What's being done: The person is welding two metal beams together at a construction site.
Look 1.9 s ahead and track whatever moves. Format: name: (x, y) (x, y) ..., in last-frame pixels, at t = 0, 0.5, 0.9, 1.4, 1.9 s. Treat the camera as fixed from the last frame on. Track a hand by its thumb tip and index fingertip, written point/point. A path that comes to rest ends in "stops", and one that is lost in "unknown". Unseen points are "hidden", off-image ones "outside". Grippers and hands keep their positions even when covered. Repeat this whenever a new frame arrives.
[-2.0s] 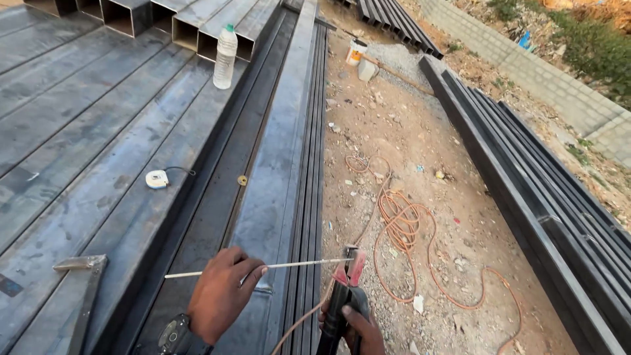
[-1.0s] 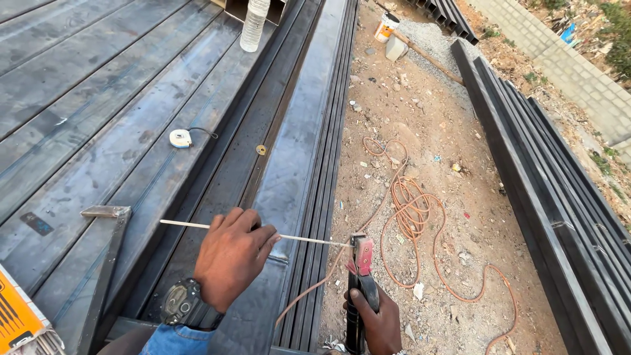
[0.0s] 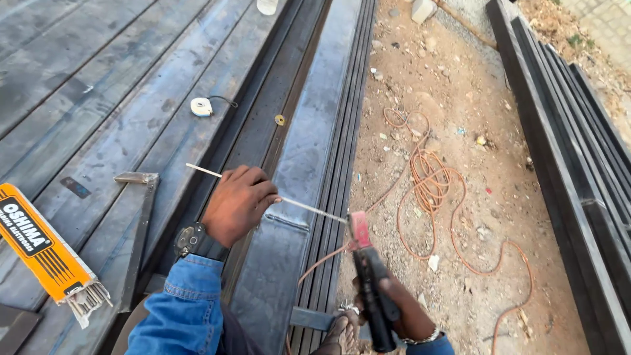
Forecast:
red and black electrode holder: (369, 269) (375, 269) (401, 252) (329, 263) (289, 281)
thin welding rod: (268, 194) (269, 200) (351, 149) (267, 195) (221, 245)
metal chipping hammer: (141, 227) (141, 227) (141, 227) (139, 210) (146, 202)
left hand: (280, 200)/(273, 196) (278, 206)/(264, 196) (212, 200)/(193, 204) (144, 268)/(118, 262) (145, 246)/(127, 254)
right hand: (380, 282)/(360, 266) (392, 288)/(374, 272) (401, 267)/(382, 244) (316, 296)/(341, 256) (288, 319)/(308, 267)

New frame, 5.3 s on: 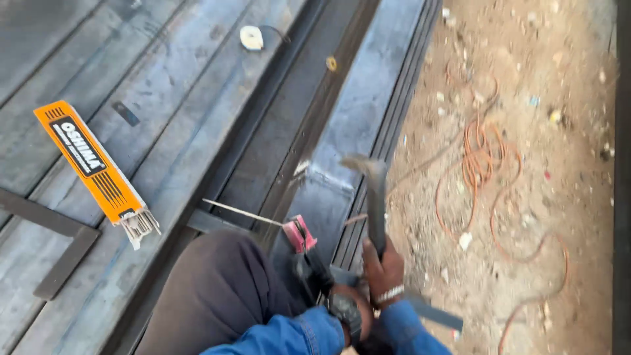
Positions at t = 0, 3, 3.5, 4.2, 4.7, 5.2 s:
red and black electrode holder: (311, 264) hidden hidden (360, 255) (523, 349) (493, 328)
thin welding rod: (244, 213) hidden hidden (270, 202) (391, 234) (381, 197)
metal chipping hammer: (376, 205) (156, 156) (155, 181) stops
right hand: (363, 244)/(366, 251) (130, 146)/(127, 155) (262, 190)/(273, 185) (354, 296)/(367, 256) outside/(501, 334) outside/(470, 311)

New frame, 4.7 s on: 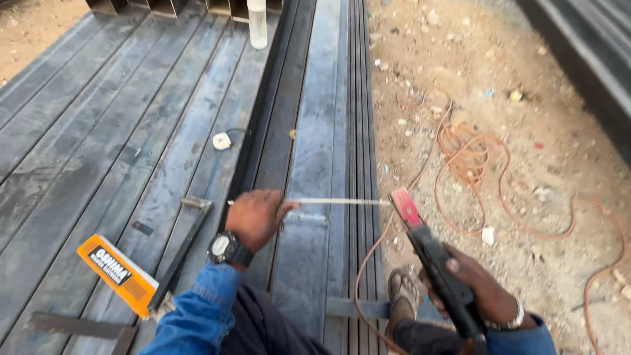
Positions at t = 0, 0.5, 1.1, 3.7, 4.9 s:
red and black electrode holder: (432, 254) (394, 241) (384, 241) (372, 247) (389, 257)
thin welding rod: (308, 201) (295, 181) (288, 184) (298, 207) (310, 215)
left hand: (297, 206)/(275, 207) (284, 185)/(267, 197) (277, 187)/(266, 186) (367, 281)/(407, 296) (423, 320)/(441, 326)
right hand: (450, 258)/(425, 254) (402, 248)/(386, 240) (387, 255)/(382, 244) (348, 291)/(371, 230) (350, 287)/(370, 227)

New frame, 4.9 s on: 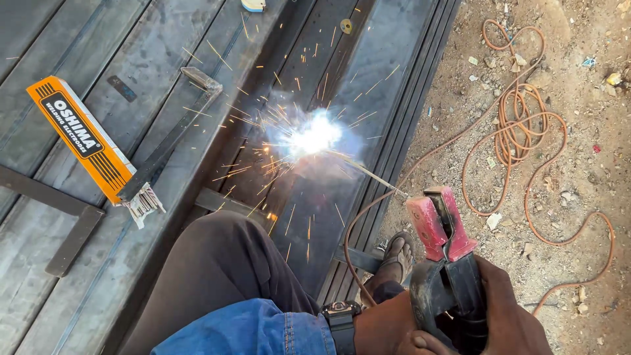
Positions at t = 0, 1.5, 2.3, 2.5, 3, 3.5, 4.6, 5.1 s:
red and black electrode holder: (450, 268) (451, 268) (451, 264) (451, 264) (448, 263) (448, 264) (592, 254) (564, 261)
thin welding rod: (363, 169) (367, 168) (366, 167) (366, 167) (366, 167) (365, 169) (573, 82) (522, 119)
left hand: (439, 324)/(460, 342) (445, 354)/(467, 310) (433, 301)/(460, 315) (450, 336)/(470, 314) outside/(467, 306) outside/(468, 293) (393, 227)/(385, 215) (249, 349)/(262, 326)
right hand: (421, 332)/(473, 255) (420, 333)/(474, 256) (423, 329)/(477, 255) (423, 329)/(477, 252) (423, 326)/(476, 254) (423, 328)/(476, 257) (528, 278)/(601, 269) (520, 294)/(543, 262)

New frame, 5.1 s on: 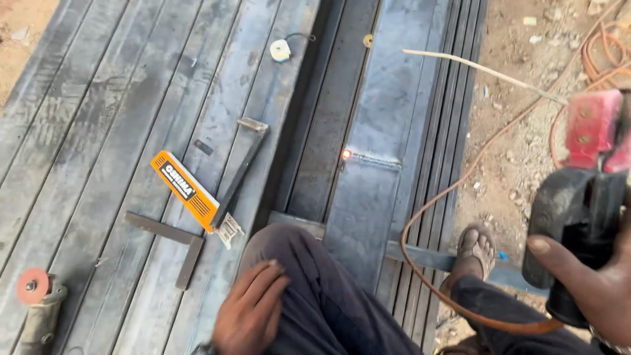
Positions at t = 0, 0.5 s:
red and black electrode holder: (584, 197) (513, 218)
thin welding rod: (488, 70) (418, 102)
left hand: (284, 293)/(289, 275) (365, 283)/(360, 240)
right hand: (534, 239)/(567, 205) (483, 260)/(545, 198)

